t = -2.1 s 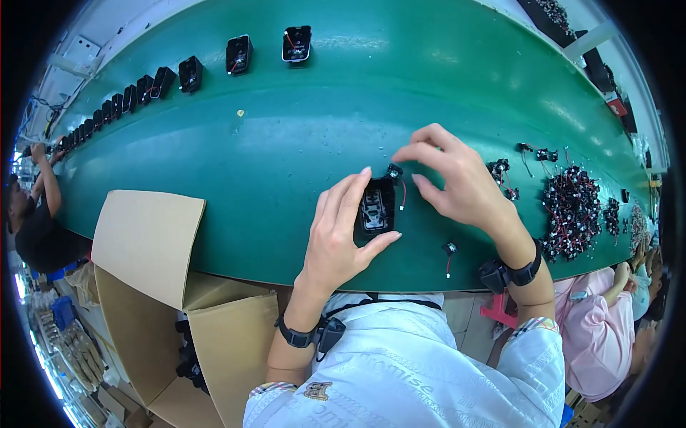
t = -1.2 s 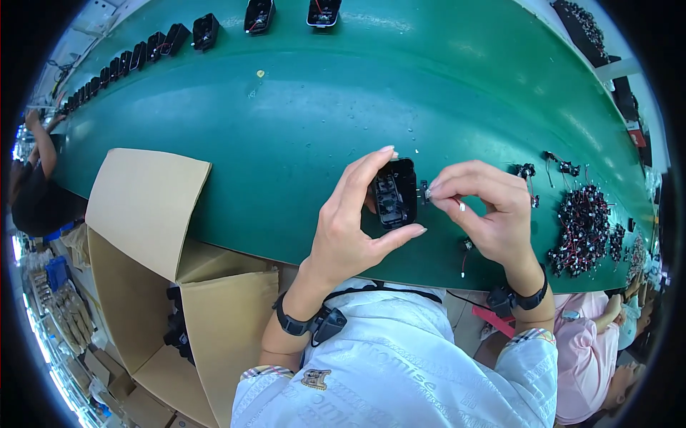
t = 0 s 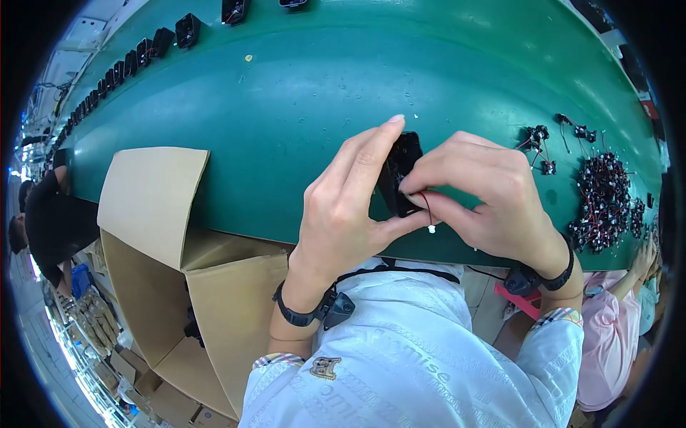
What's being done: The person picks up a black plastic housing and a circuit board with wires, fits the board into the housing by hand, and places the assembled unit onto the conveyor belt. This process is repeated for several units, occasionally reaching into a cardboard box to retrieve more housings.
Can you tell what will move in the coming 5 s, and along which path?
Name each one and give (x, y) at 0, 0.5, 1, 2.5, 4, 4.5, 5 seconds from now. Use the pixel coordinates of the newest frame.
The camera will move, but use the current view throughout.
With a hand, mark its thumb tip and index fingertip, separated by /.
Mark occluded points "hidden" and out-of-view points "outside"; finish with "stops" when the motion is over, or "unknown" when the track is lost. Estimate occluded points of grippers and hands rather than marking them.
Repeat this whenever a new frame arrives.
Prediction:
black plastic housing: (402, 171) (409, 173) (418, 176) outside stops
black plastic housing: hidden hidden hidden hidden (328, 212) (305, 189) (282, 207)
small circuit board with wires: (479, 216) (479, 216) (479, 216) (477, 217) (339, 243) (305, 211) (283, 228)
left hand: (413, 205)/(405, 119) (430, 213)/(394, 114) (431, 256)/(373, 100) (197, 281)/(205, 279) (354, 267)/(340, 147) (343, 270)/(310, 121) (309, 302)/(232, 78)
right hand: (430, 198)/(420, 190) (431, 189)/(420, 181) (427, 225)/(408, 186) (481, 228)/(477, 216) (372, 239)/(363, 245) (363, 244)/(330, 210) (330, 255)/(313, 223)

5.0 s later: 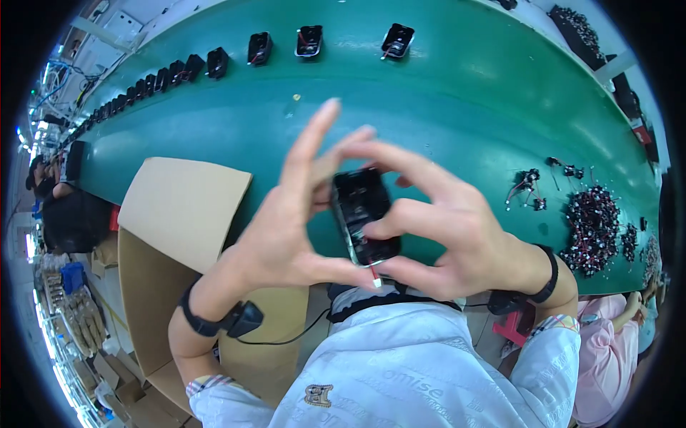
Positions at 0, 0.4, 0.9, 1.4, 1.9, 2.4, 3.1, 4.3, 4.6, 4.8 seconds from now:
black plastic housing: (398, 41) (381, 40) (357, 40) (345, 38) stops
black plastic housing: (366, 216) (398, 46) (393, 42) (387, 37) stops
black plastic housing: hidden hidden hidden hidden (169, 304) (340, 222) (412, 223) (418, 204) (417, 200) (417, 196)
small circuit board with wires: (553, 162) (553, 162) (553, 162) (553, 162) (553, 162) (481, 189) (438, 209) (424, 222) (413, 211) (410, 212)
left hand: (367, 296)/(333, 114) (154, 262)/(156, 264) (229, 281)/(225, 275) (205, 294)/(205, 290) (165, 300)/(163, 291) (346, 205)/(357, 193) (422, 186)/(437, 197) (400, 182)/(421, 175) (397, 169)/(418, 169) (383, 159)/(409, 151)
right hand: (387, 258)/(384, 230) (400, 66)/(409, 53) (372, 58)/(374, 37) (541, 200)/(546, 168) (562, 199)/(565, 171) (494, 190)/(488, 179) (450, 217)/(451, 209) (430, 227)/(435, 219) (430, 240)/(425, 205) (421, 238)/(423, 196)

